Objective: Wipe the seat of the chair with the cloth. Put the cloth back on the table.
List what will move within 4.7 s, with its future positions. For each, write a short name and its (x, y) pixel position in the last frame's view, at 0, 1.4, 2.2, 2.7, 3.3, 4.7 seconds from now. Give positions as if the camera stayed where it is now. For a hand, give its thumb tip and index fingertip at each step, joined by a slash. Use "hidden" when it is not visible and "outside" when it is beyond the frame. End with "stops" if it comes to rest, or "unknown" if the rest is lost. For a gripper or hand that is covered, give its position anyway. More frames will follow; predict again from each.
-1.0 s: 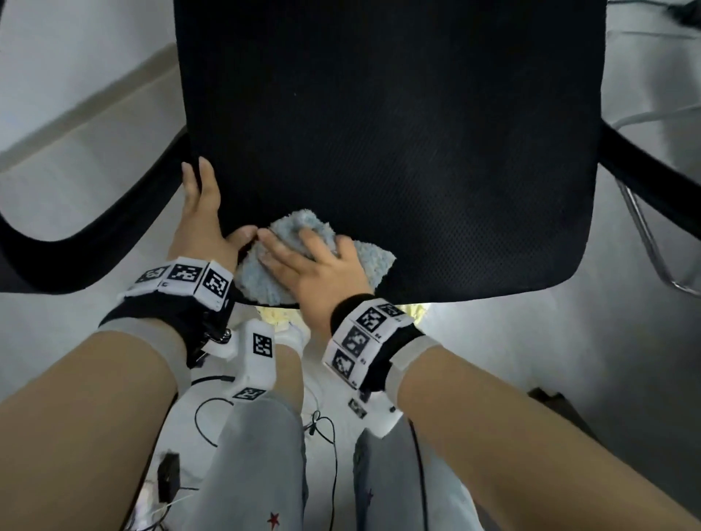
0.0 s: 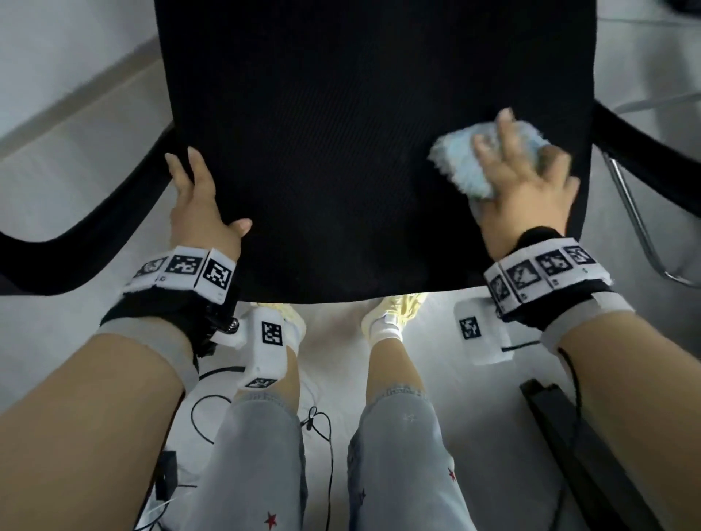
fluffy blue-gray cloth: (489, 162) outside (469, 174) (496, 174) hidden outside
left hand: (244, 221)/(191, 146) (351, 170)/(274, 48) (363, 171)/(308, 134) (422, 115)/(439, 176) unknown
right hand: (478, 193)/(470, 135) (312, 5)/outside (471, 170)/(465, 132) (650, 85)/(458, 107) unknown

